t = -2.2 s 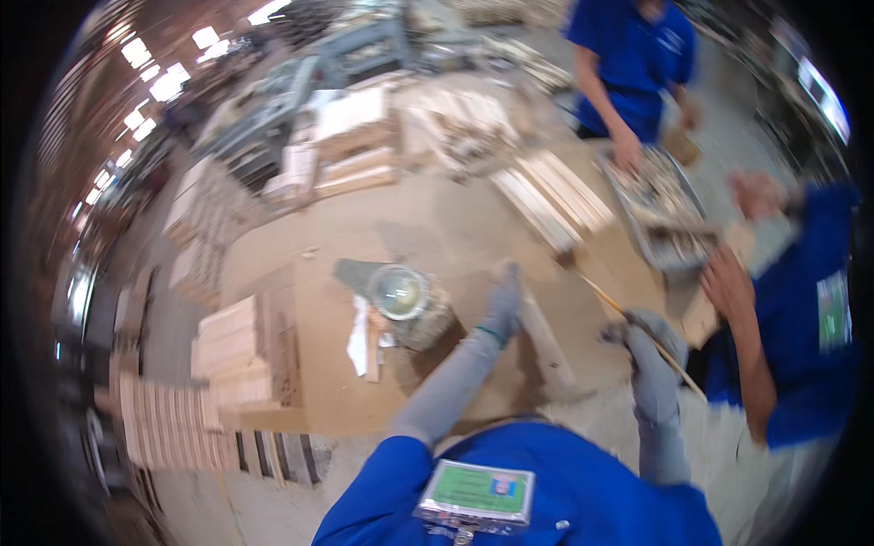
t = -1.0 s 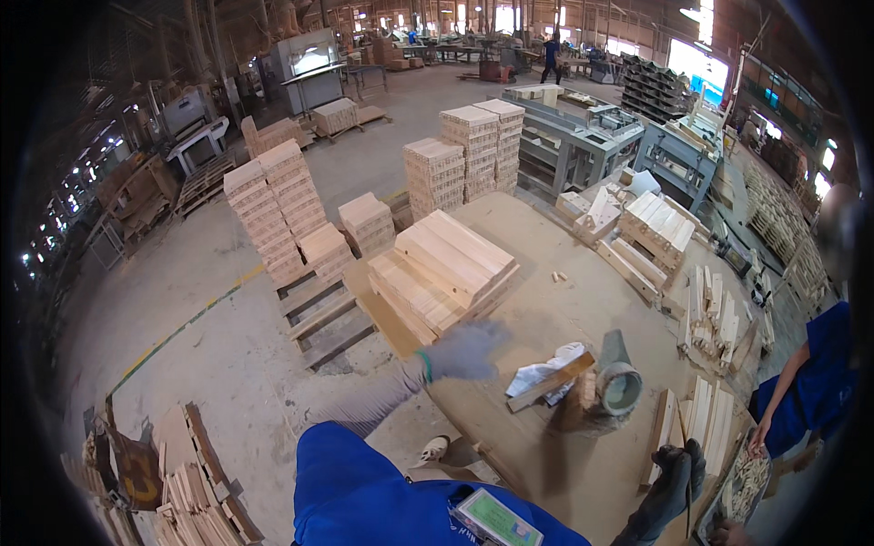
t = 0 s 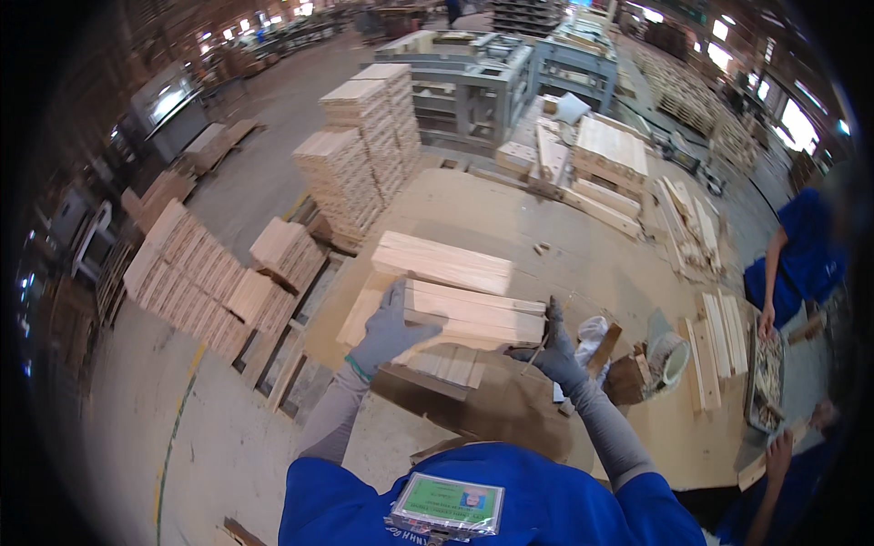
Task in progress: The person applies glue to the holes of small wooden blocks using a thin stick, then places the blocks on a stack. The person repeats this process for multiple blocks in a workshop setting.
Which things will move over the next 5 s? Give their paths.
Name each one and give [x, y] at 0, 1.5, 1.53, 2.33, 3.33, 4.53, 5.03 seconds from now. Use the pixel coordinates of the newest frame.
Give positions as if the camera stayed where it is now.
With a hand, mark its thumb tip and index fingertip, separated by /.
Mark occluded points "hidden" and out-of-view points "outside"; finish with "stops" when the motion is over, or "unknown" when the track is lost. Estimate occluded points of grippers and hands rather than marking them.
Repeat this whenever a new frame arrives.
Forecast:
thin wooden glue stick: [541, 348] [642, 439] [642, 439] [702, 392] [680, 427] [732, 317] [736, 320]
bundle of three drilled wooden blocks: [474, 315] [646, 417] [645, 417] [632, 354] [652, 356] stops
left hand: [439, 326]/[407, 279] [612, 453]/[634, 395] [612, 453]/[634, 396] [616, 393]/[613, 330] [634, 398]/[632, 333] stops
right hand: [511, 357]/[552, 296] [644, 417]/[670, 386] [646, 416]/[672, 384] [685, 382]/[690, 379] [666, 415]/[675, 409] [720, 325]/[709, 335] [723, 322]/[715, 333]

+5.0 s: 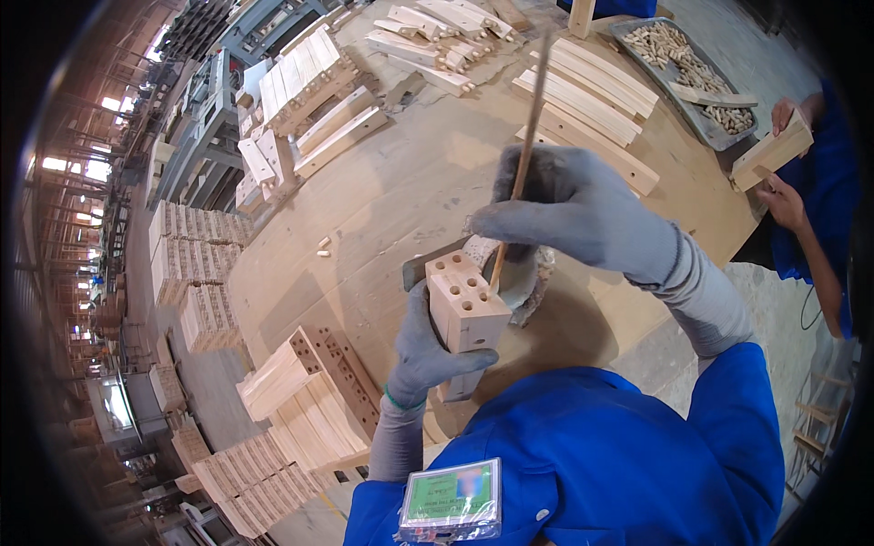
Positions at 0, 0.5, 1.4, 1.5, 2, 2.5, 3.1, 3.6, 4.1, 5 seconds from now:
thin wooden glue stick: [522, 164] [497, 174] [477, 167] [477, 164] [518, 162] [499, 160] [491, 160] [475, 154] [571, 174] [573, 285]
bundle of three drilled wooden blocks: [466, 308] [471, 308] [473, 309] [472, 308] [470, 307] [467, 307] [469, 310] [467, 311] [456, 313] [440, 314]
left hand: [492, 353]/[442, 275] [496, 352]/[443, 275] [499, 354]/[445, 274] [499, 354]/[445, 275] [496, 354]/[443, 274] [494, 355]/[441, 278] [498, 356]/[445, 277] [497, 360]/[447, 279] [493, 361]/[440, 283] [476, 365]/[425, 292]
right hand: [483, 218]/[504, 220] [459, 241]/[482, 245] [441, 231]/[465, 232] [441, 221]/[464, 224] [481, 207]/[493, 203] [472, 219]/[486, 217] [462, 181]/[471, 191] [461, 203]/[459, 193] [536, 213]/[536, 201] [569, 297]/[565, 281]

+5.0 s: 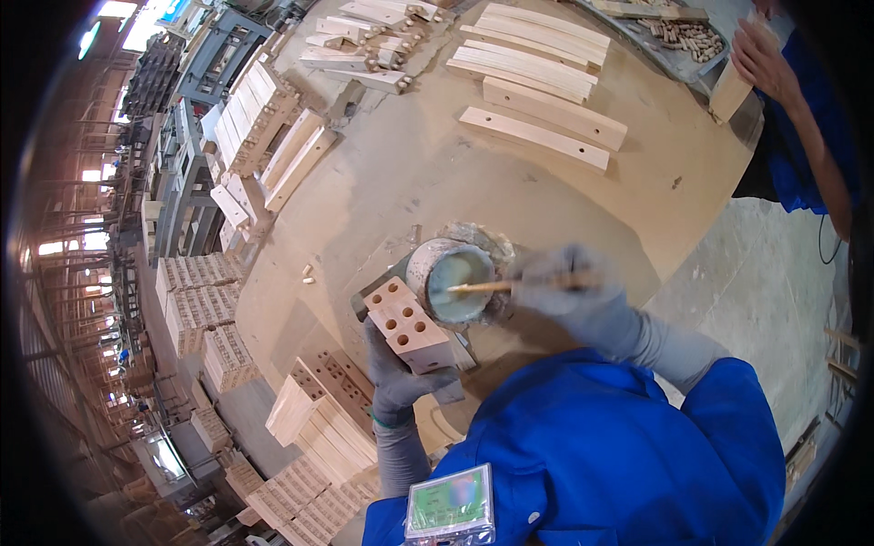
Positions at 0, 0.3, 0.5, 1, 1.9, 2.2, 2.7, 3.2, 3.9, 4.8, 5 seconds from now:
thin wooden glue stick: [526, 284] [414, 158] [367, 177] [347, 193] [387, 351] [375, 387] [359, 434] [574, 271] [548, 285] [555, 328] [554, 341]
bundle of three drilled wooden blocks: [410, 329] [420, 330] [428, 325] [431, 325] [397, 448] [369, 422] [316, 444] [383, 400] [431, 333] [421, 340] [421, 339]
left hand: [453, 374]/[393, 308] [461, 371]/[399, 297] [463, 367]/[404, 295] [466, 368]/[407, 296] [448, 445]/[363, 439] [418, 440]/[419, 442] [342, 463]/[295, 398] [422, 420]/[356, 357] [466, 368]/[410, 288] [460, 376]/[408, 302] [460, 374]/[408, 302]
right hand: [522, 298]/[516, 280] [377, 209]/[400, 203] [344, 235]/[369, 219] [333, 251]/[373, 233] [345, 383]/[327, 358] [362, 425]/[323, 401] [389, 465]/[304, 432] [547, 282]/[527, 246] [518, 284]/[517, 275] [517, 334]/[521, 317] [525, 348]/[531, 331]

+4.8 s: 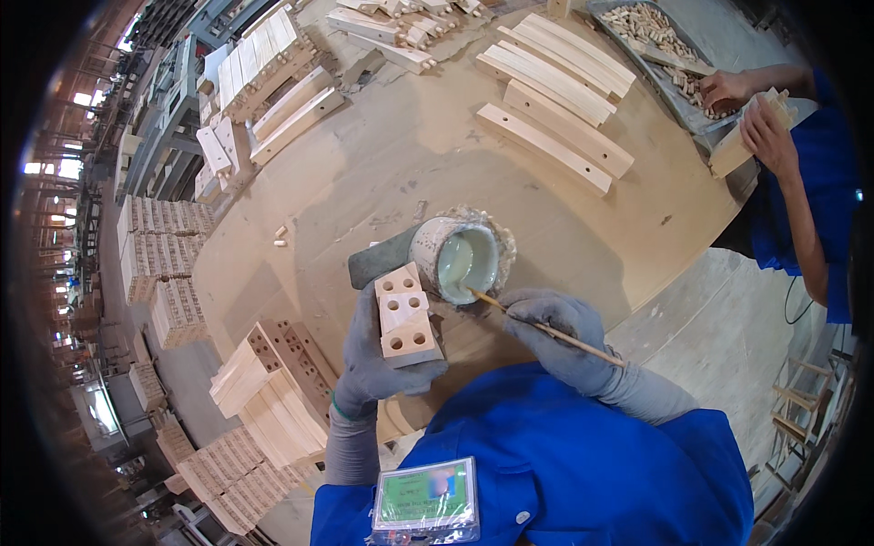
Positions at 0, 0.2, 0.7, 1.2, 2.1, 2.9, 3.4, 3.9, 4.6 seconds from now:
thin wooden glue stick: [549, 329] [548, 341] [470, 162] [429, 167] [390, 173] [540, 286] [528, 314] [458, 175] [440, 193]
bundle of three drilled wooden blocks: [407, 321] [407, 321] [407, 321] [408, 320] [409, 320] [390, 328] [395, 327] [406, 320] [405, 321]
left hand: [441, 365]/[400, 279] [442, 363]/[398, 279] [446, 362]/[402, 275] [444, 363]/[402, 277] [443, 364]/[403, 281] [429, 378]/[386, 297] [436, 370]/[386, 294] [442, 359]/[397, 279] [444, 362]/[396, 280]
right hand: [510, 329]/[518, 313] [518, 344]/[527, 328] [432, 196]/[450, 204] [399, 225]/[419, 212] [376, 235]/[381, 214] [509, 297]/[508, 288] [509, 324]/[511, 316] [423, 212]/[436, 213] [419, 269]/[425, 250]

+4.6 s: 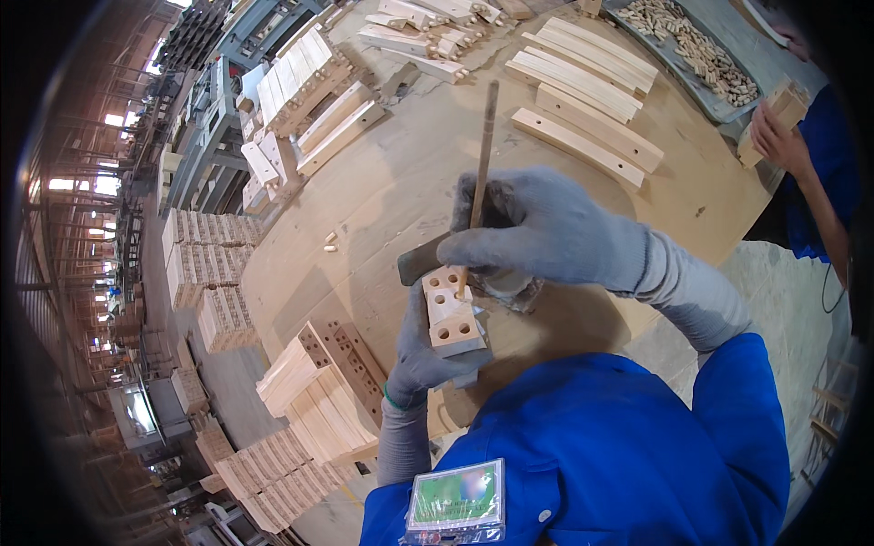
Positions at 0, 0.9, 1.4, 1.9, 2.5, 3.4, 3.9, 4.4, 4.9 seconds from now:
thin wooden glue stick: [479, 188] [592, 261] [575, 342] [584, 332] [482, 183] [483, 200] [451, 215] [501, 203] [476, 215]
right hand: [464, 257]/[468, 241] [553, 264]/[563, 252] [556, 340]/[562, 330] [555, 331]/[564, 319] [450, 227]/[463, 214] [443, 254]/[465, 256] [429, 293]/[443, 273] [466, 255]/[476, 247] [467, 291]/[456, 268]

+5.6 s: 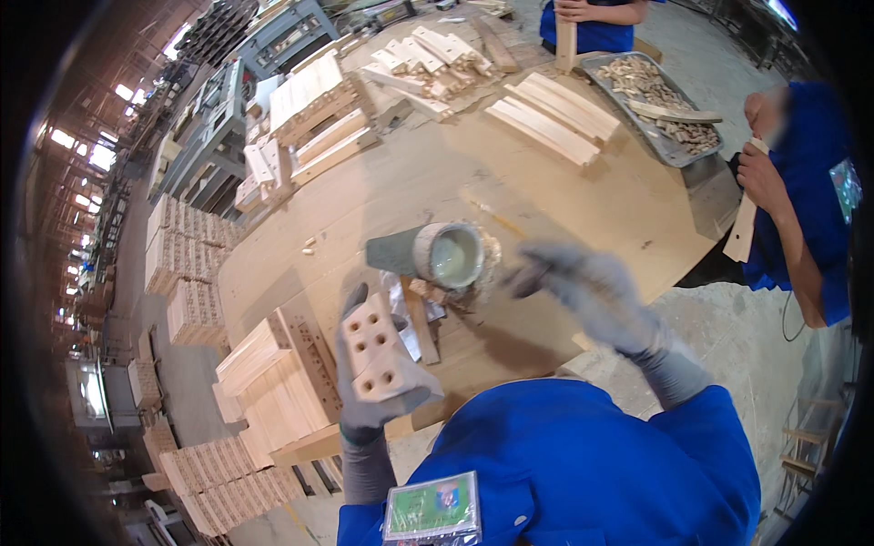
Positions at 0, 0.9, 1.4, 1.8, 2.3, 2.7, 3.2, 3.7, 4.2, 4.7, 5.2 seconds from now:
thin wooden glue stick: [553, 262] [589, 234] [549, 103] [532, 167] [461, 374] [362, 374] [386, 348] [400, 360] [549, 299] [525, 251] [523, 332]
bundle of three drilled wooden blocks: [384, 358] [566, 199] [563, 103] [558, 112] stops
bundle of three drilled wooden blocks: [253, 354] [253, 354] [253, 354] [253, 354] [253, 354] [255, 354] [261, 347] [210, 328] [343, 338] [405, 296] [418, 309]
left hand: [430, 392]/[358, 296] [575, 276]/[526, 223] [491, 374]/[419, 325] [454, 378]/[391, 337] [402, 402]/[349, 358] [287, 362]/[258, 314] [292, 350]/[281, 312] [239, 350]/[194, 305] [365, 380]/[356, 299] [421, 335]/[410, 264] [444, 347]/[410, 284]
right hand: [544, 295]/[519, 246] [558, 234]/[569, 171] [541, 119]/[545, 93] [528, 141]/[538, 111] [421, 355]/[389, 318] [357, 391]/[332, 359] [375, 368]/[365, 334] [371, 354]/[364, 319] [518, 302]/[525, 289] [497, 259]/[502, 248] [502, 328]/[504, 316]

